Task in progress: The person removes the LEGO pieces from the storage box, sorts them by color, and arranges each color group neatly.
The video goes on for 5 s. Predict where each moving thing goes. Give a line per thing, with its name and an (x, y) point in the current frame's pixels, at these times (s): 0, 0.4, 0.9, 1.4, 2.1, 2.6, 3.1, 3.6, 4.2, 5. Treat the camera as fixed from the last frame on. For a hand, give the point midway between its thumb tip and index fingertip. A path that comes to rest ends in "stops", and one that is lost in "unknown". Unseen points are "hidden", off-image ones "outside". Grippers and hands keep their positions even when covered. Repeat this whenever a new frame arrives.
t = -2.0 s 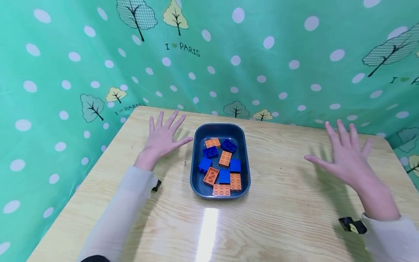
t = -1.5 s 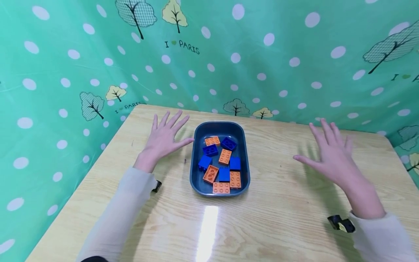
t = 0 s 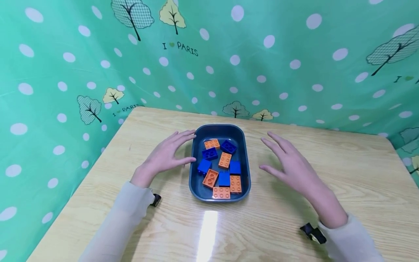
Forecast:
blue square LEGO brick: (204, 167) (204, 167) (204, 167) (204, 167) (201, 164) (202, 162) (201, 163) (200, 162) (198, 162) (218, 148)
right hand: (260, 153) (244, 158) (222, 169) (199, 177) (198, 167) (199, 163) (198, 163) (196, 164) (197, 159) (218, 147)

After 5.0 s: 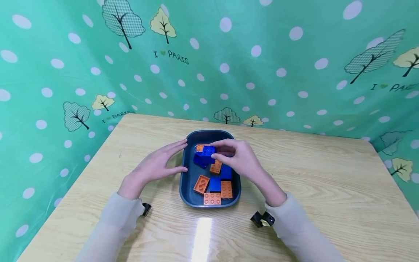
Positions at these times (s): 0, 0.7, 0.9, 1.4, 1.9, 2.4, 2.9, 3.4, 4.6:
blue square LEGO brick: (209, 154) (239, 146) (247, 146) (259, 145) (264, 148) (264, 155) stops
right hand: (209, 152) (242, 144) (250, 143) (262, 142) (267, 146) (267, 152) (267, 152) (268, 147) (220, 165)

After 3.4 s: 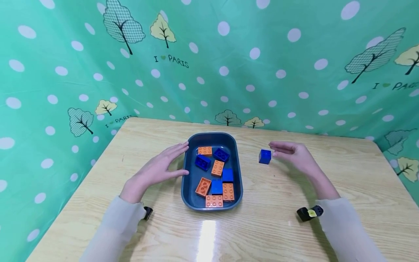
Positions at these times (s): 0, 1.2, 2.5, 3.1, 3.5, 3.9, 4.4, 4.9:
orange LEGO brick: (204, 187) (204, 187) (204, 187) (198, 195) stops
right hand: (270, 149) (221, 167) (197, 183) (193, 190) (188, 191) (186, 197) (190, 201) (186, 198)

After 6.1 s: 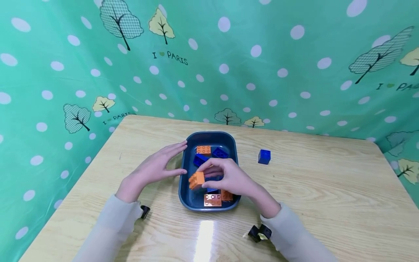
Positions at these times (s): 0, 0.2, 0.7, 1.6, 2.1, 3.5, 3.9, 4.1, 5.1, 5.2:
orange LEGO brick: (196, 180) (204, 174) (212, 172) (250, 164) (265, 171) (264, 174) hidden hidden (265, 177) (265, 177)
right hand: (197, 180) (205, 174) (215, 172) (253, 167) (268, 175) (268, 178) (254, 172) (244, 171) (208, 162) (207, 162)

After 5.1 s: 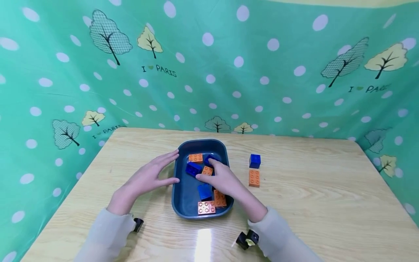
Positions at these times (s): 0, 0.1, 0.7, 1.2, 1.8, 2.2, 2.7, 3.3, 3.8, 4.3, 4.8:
blue rectangular LEGO brick: (194, 170) (194, 170) (190, 172) (186, 170) (183, 177) (185, 184) (185, 191) (189, 194) (191, 198) (187, 201) (187, 200)
right hand: (199, 168) (198, 168) (188, 174) (185, 176) (182, 179) (182, 182) (181, 187) (182, 191) (185, 197) stops

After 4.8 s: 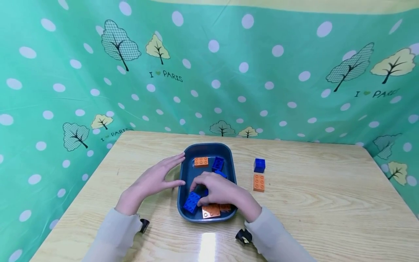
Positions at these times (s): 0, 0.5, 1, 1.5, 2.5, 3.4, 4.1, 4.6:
blue rectangular LEGO brick: (192, 202) (195, 195) (216, 179) (246, 162) (277, 161) (272, 167) (271, 168) hidden
right hand: (190, 200) (197, 195) (219, 182) (250, 165) (280, 163) (275, 168) (277, 164) (243, 170)

